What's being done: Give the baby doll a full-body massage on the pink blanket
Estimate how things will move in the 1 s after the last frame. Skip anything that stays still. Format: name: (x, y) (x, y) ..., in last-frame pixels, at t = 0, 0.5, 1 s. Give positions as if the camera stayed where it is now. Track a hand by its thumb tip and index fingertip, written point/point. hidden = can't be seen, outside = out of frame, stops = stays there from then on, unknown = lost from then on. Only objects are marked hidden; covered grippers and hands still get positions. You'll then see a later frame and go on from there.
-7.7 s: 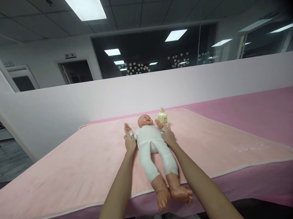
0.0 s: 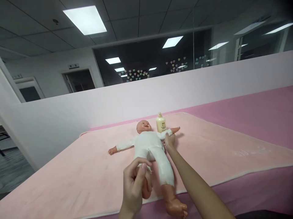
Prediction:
left hand: (139, 157)/(146, 163) (130, 146)/(137, 152) (132, 135)/(137, 141)

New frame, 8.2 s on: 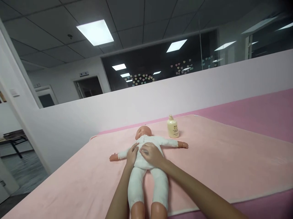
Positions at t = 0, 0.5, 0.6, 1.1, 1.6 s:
left hand: (137, 147)/(140, 144) (137, 147)/(139, 144) (137, 145)/(138, 142) (146, 155)/(149, 152) (144, 153)/(149, 150)
right hand: (141, 152)/(140, 153) (150, 163)/(148, 162) (150, 161)/(149, 165) (151, 146)/(149, 143) (150, 150)/(149, 150)

